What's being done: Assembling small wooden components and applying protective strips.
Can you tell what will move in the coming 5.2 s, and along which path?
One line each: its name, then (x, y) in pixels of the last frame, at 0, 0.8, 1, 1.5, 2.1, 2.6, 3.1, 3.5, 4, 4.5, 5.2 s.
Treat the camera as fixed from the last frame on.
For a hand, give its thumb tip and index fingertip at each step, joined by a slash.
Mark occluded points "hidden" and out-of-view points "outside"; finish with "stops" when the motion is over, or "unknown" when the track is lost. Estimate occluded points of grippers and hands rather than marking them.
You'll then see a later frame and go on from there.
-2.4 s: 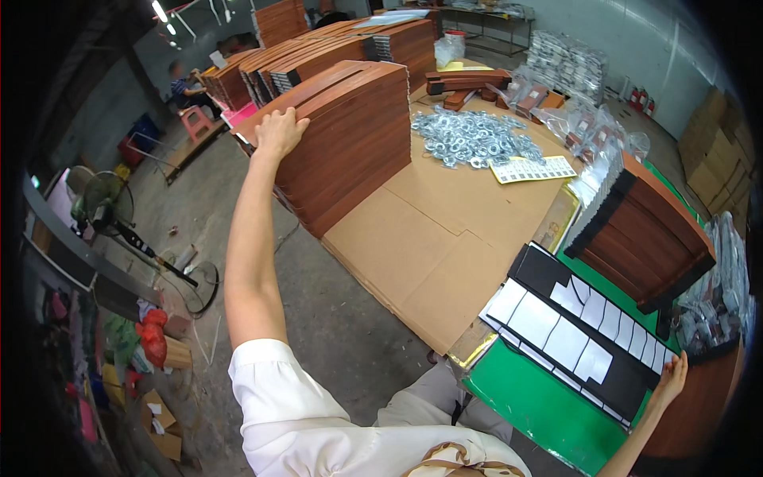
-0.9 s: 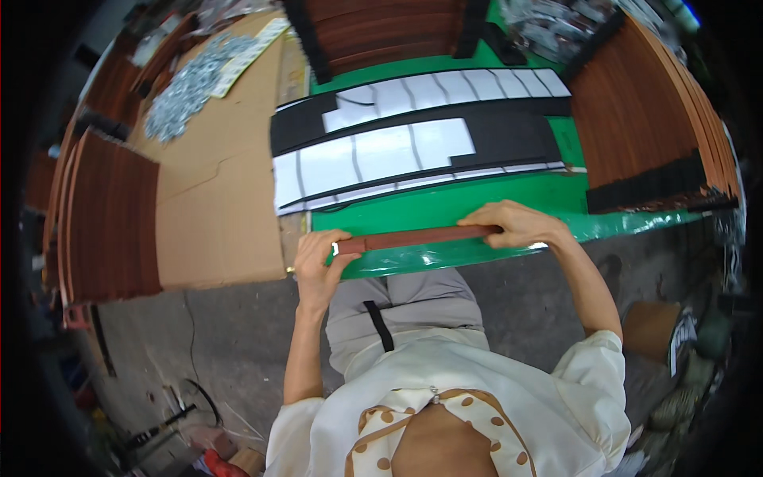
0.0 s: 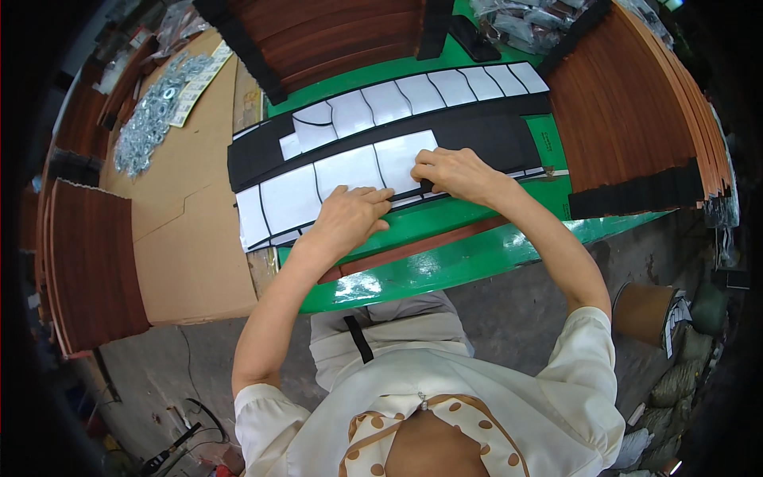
long black foam pad: (427, 179) (506, 238) (511, 248) (523, 251) (516, 216) (515, 216) (519, 213) (520, 212) (520, 211) (523, 209) (509, 200)
left hand: (388, 226)/(390, 205) (485, 252)/(495, 243) (493, 265)/(505, 257) (515, 248)/(506, 219) (506, 226)/(503, 210) (507, 226)/(502, 210) (511, 225)/(506, 209) (511, 221)/(507, 209) (509, 220)/(507, 209) (509, 219)/(518, 206) (498, 207)/(494, 193)
right hand: (435, 190)/(425, 180) (520, 234)/(510, 232) (530, 255)/(520, 235) (530, 260)/(535, 246) (527, 221)/(524, 207) (526, 222)/(522, 208) (531, 219)/(527, 200) (533, 219)/(531, 202) (534, 214)/(532, 202) (532, 212)/(531, 198) (520, 209)/(516, 193)

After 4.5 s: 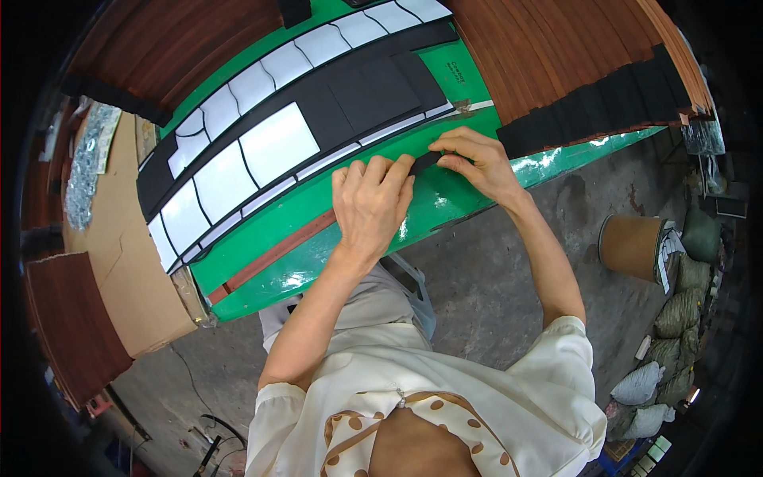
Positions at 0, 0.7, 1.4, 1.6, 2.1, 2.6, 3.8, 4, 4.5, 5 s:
long black foam pad: (423, 162) (408, 154) (428, 169) (427, 165) (421, 164) (424, 169) (423, 168) (422, 167) (422, 166) (430, 160)
left hand: (405, 179)/(410, 161) (392, 167)/(388, 151) (407, 189)/(411, 179) (407, 182)/(409, 176) (405, 183)/(403, 168) (411, 186)/(406, 168) (409, 185)/(403, 171) (407, 183)/(403, 171) (401, 185)/(402, 170) (416, 186)/(418, 165)
right hand: (439, 162)/(435, 145) (426, 162)/(420, 143) (439, 172)/(442, 150) (445, 163)/(442, 148) (436, 166)/(427, 151) (443, 172)/(436, 155) (441, 169)/(438, 154) (441, 168)/(436, 153) (436, 172)/(430, 157) (454, 145)/(445, 147)

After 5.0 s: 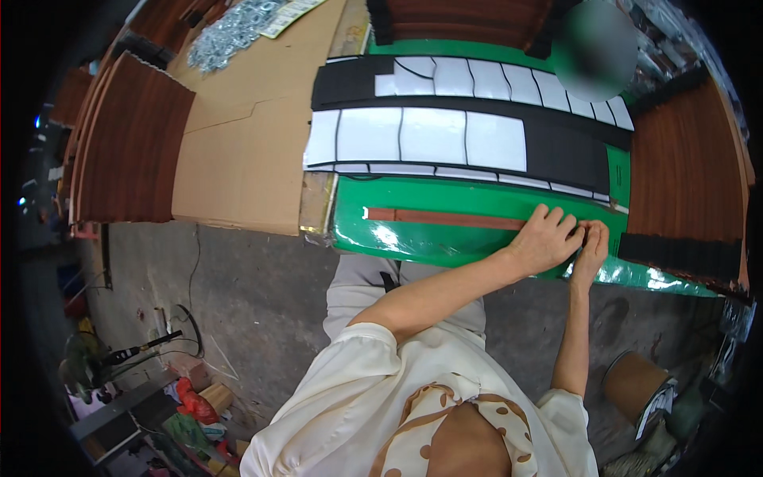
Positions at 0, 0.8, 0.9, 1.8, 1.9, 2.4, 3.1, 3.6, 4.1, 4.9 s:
curved reddish-brown wooden slat: (479, 221) (475, 223) (475, 223) (475, 223) (475, 223) (475, 223) (475, 223) (487, 221) (495, 225) (482, 219)
small black foam pad: hidden (383, 67) (383, 67) (360, 159) (358, 203) (362, 277) (380, 215) (381, 214) (388, 215) (379, 222)
left hand: (569, 240)/(578, 227) (372, 120)/(374, 103) (385, 118)/(384, 100) (366, 173)/(364, 161) (366, 217)/(363, 201) (370, 287)/(361, 267) (386, 227)/(381, 206) (386, 225)/(381, 205) (382, 226)/(388, 215) (358, 216)/(360, 205)
right hand: (595, 227)/(587, 224) (413, 88)/(406, 80) (398, 80)/(394, 74) (392, 171)/(383, 160) (387, 216)/(377, 200) (382, 294)/(374, 270) (402, 226)/(398, 209) (401, 225)/(397, 208) (417, 233)/(406, 215) (590, 227)/(585, 227)

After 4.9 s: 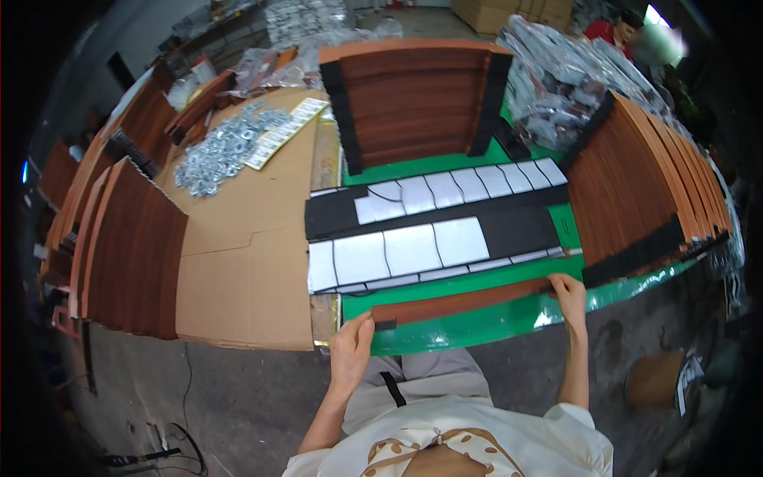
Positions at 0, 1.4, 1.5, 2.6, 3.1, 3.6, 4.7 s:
curved reddish-brown wooden slat: (465, 303) (402, 44) (404, 44) (436, 38) stops
curved reddish-brown wooden slat: (100, 227) (100, 227) (100, 227) (100, 227) (94, 244) (103, 227) (457, 300)
long black foam pad: (547, 287) (498, 55) (498, 56) hidden hidden hidden hidden
small black foam pad: (385, 324) (320, 66) (322, 66) hidden hidden hidden hidden
left hand: (368, 323)/(366, 315) (322, 66)/(306, 56) (323, 66)/(307, 57) (282, 230)/(281, 217) (110, 295)/(97, 286) (114, 264)/(98, 262) (367, 320)/(363, 304)
right hand: (554, 276)/(551, 278) (499, 56)/(505, 47) (500, 56)/(506, 48) (552, 127)/(549, 119) (484, 228)/(476, 227) (464, 257)/(457, 258) (482, 306)/(473, 292)

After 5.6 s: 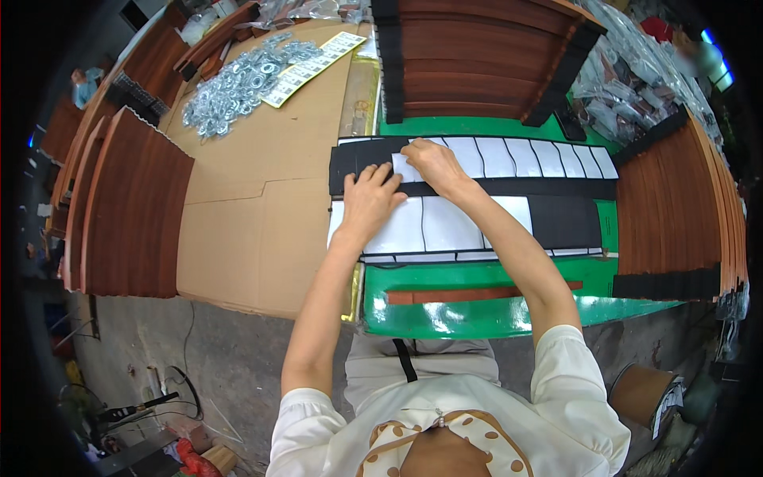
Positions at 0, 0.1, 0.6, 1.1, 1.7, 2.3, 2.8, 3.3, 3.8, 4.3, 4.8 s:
small black foam pad: (399, 145) (399, 145) (396, 139) (397, 273) (419, 315) (400, 296) (398, 296) (399, 295) (402, 297) (397, 296) (406, 299)
left hand: (399, 198)/(395, 178) (404, 198)/(400, 179) (397, 192)/(395, 175) (400, 276)/(393, 267) (389, 325)/(377, 297) (396, 303)/(390, 283) (396, 302)/(390, 284) (396, 301)/(392, 283) (395, 300)/(391, 284) (391, 297)/(394, 282) (400, 303)/(404, 291)
right hand: (414, 162)/(408, 158) (411, 157)/(405, 151) (410, 142)/(408, 138) (417, 279)/(415, 267) (428, 324)/(424, 309) (414, 303)/(411, 288) (413, 302)/(410, 288) (414, 302)/(412, 285) (420, 302)/(418, 287) (418, 299)/(416, 286) (419, 303)/(414, 292)

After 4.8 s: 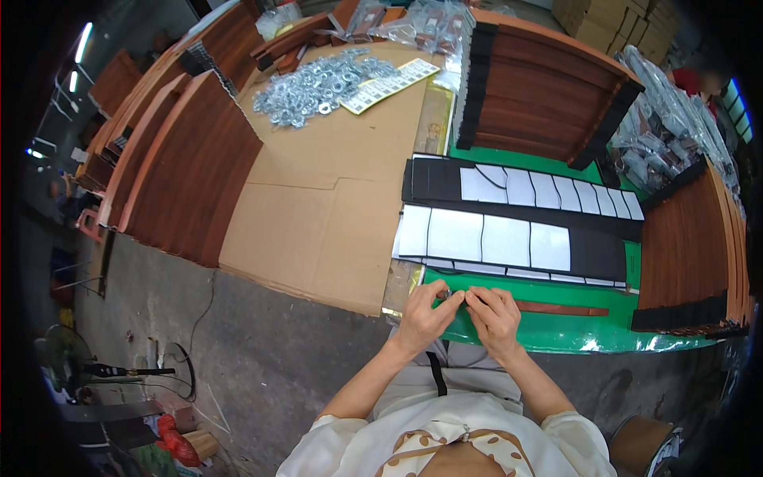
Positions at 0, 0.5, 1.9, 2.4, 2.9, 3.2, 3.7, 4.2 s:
left hand: (452, 305)/(460, 292) (452, 297)/(458, 286) (547, 291)/(554, 270) (545, 290)/(553, 269) (538, 283)/(549, 266) (539, 283)/(548, 268) (539, 280)/(543, 270) (535, 285)/(545, 264)
right hand: (469, 307)/(469, 294) (474, 300)/(470, 287) (574, 274)/(563, 266) (569, 274)/(560, 264) (567, 268)/(563, 265) (566, 275)/(563, 269) (572, 278)/(572, 269) (568, 268)/(572, 231)

